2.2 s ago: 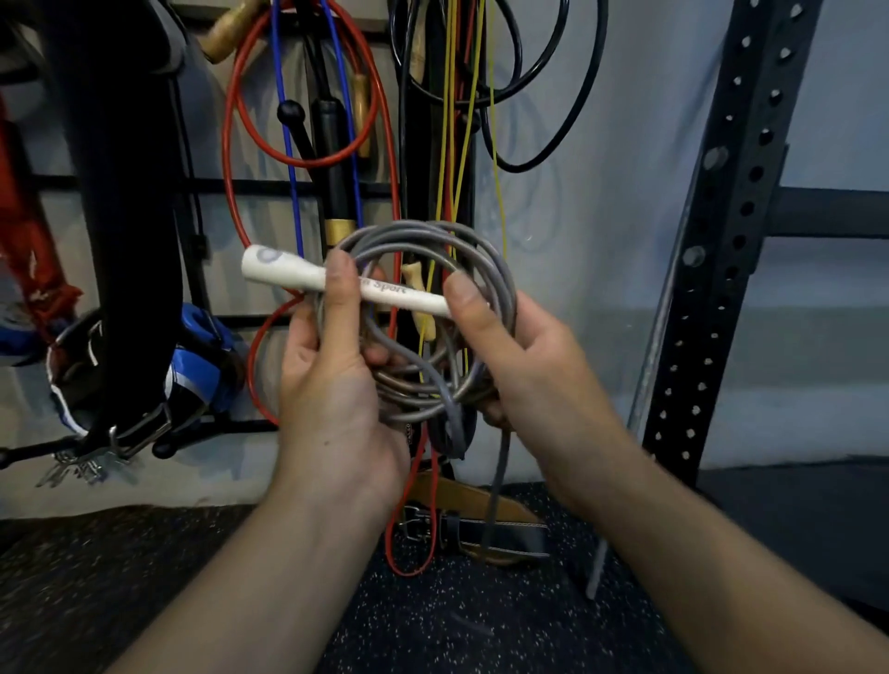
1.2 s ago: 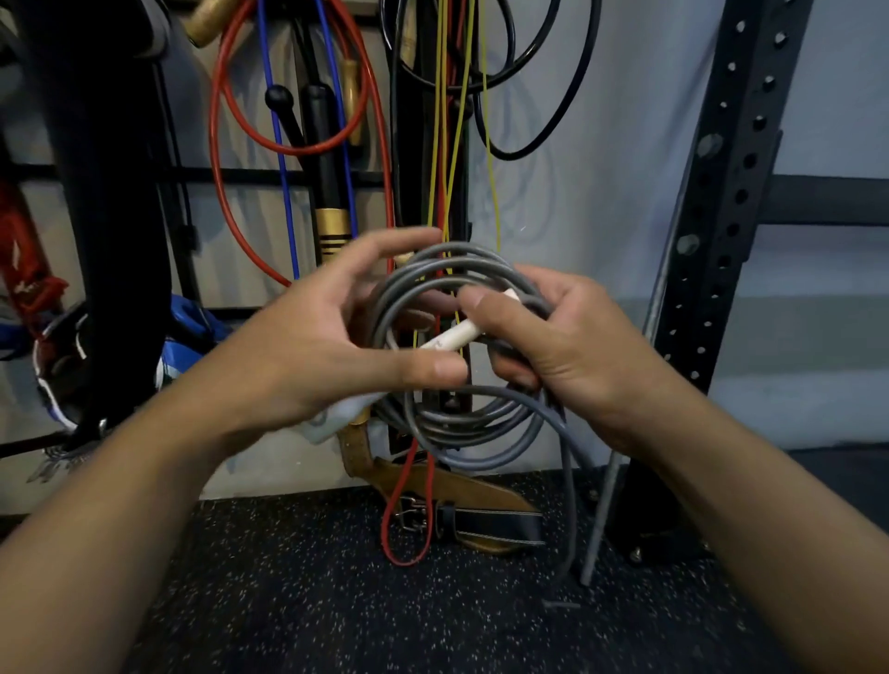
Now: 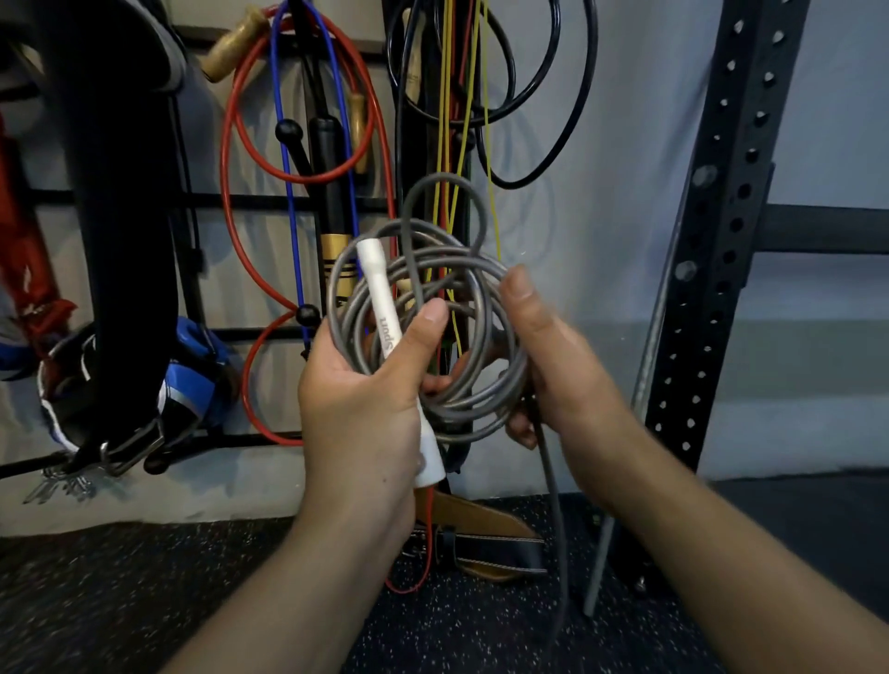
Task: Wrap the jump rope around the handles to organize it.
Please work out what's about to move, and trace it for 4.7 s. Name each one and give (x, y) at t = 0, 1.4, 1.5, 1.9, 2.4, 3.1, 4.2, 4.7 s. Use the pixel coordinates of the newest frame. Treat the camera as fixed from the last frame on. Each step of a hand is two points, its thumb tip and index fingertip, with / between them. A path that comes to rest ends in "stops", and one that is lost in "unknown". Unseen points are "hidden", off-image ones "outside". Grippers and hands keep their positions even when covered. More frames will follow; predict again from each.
gray jump rope with white handle: (428, 331) (448, 402) (450, 415) (455, 443) (469, 451) (406, 359) (486, 405) (468, 467)
left hand: (441, 307)/(413, 309) (464, 400)/(458, 285) (477, 399)/(463, 256) (510, 479)/(499, 339) (531, 459)/(504, 349) (384, 300)/(386, 297) (476, 419)/(447, 228) (496, 466)/(500, 375)
right hand: (511, 272)/(445, 298) (483, 372)/(501, 378) (481, 383)/(500, 384) (467, 397)/(494, 391) (465, 321)/(493, 303) (492, 299)/(449, 353) (480, 358)/(478, 355) (453, 394)/(476, 354)

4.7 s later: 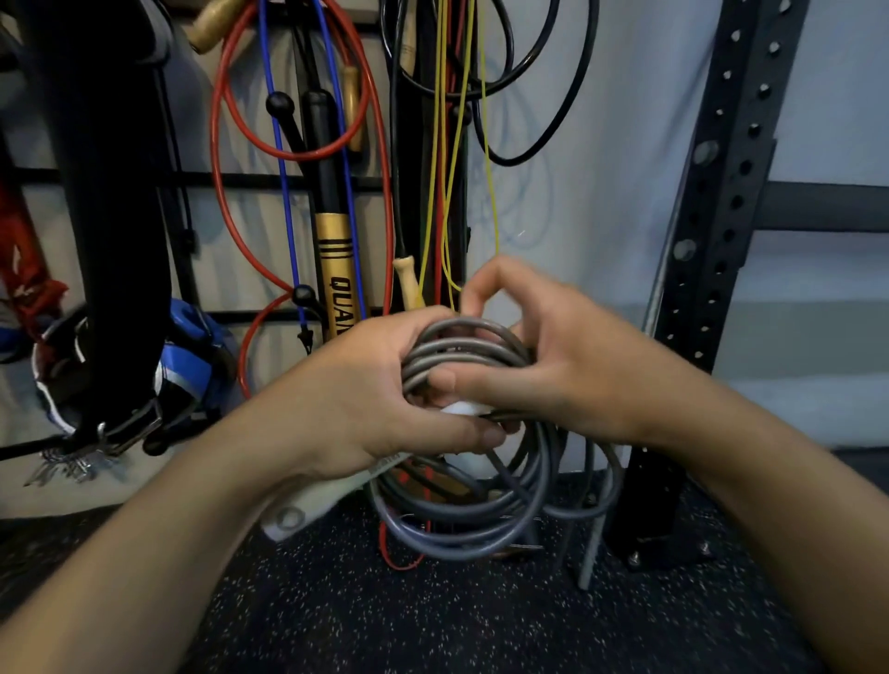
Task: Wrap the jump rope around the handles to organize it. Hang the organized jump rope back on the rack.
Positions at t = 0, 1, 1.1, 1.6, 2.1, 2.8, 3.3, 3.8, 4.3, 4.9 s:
gray jump rope with white handle: (465, 438) (412, 302) (410, 301) (417, 296) (441, 319) (468, 436) (453, 366) (438, 342) (439, 347) outside
left hand: (493, 437)/(498, 347) (394, 280)/(365, 261) (390, 281)/(361, 263) (402, 276)/(357, 249) (434, 333)/(392, 272) (527, 472)/(519, 323) (476, 346)/(453, 263) (405, 323)/(396, 269) (393, 310)/(418, 321) outside
right hand: (450, 365)/(473, 326) (438, 315)/(428, 342) (429, 329)/(413, 343) (430, 337)/(410, 364) (491, 333)/(498, 352) (476, 403)/(484, 396) (541, 199)/(500, 255) (467, 298)/(459, 335) (473, 303)/(492, 360) outside

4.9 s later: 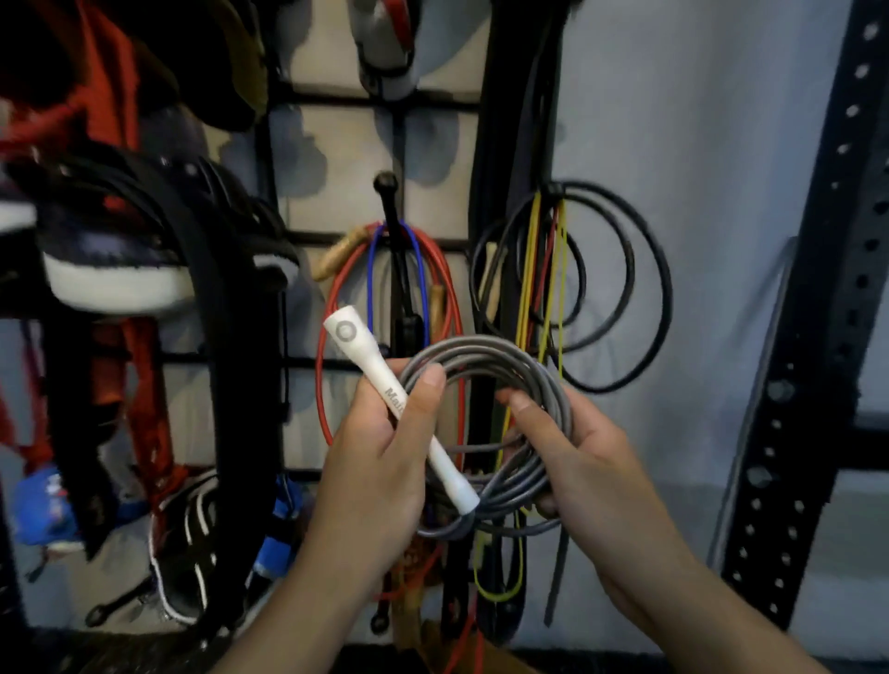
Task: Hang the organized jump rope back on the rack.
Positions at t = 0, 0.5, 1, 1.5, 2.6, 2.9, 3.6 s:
gray jump rope with white handle: (479, 431) outside outside outside (397, 239) (395, 233) (386, 209)
left hand: (437, 368)/(452, 378) outside outside outside (384, 221)/(372, 233) (382, 218)/(381, 216) (377, 222)/(384, 202)
right hand: (517, 389)/(496, 391) outside outside outside (412, 242)/(416, 231) (408, 229)/(412, 227) (402, 196)/(397, 189)

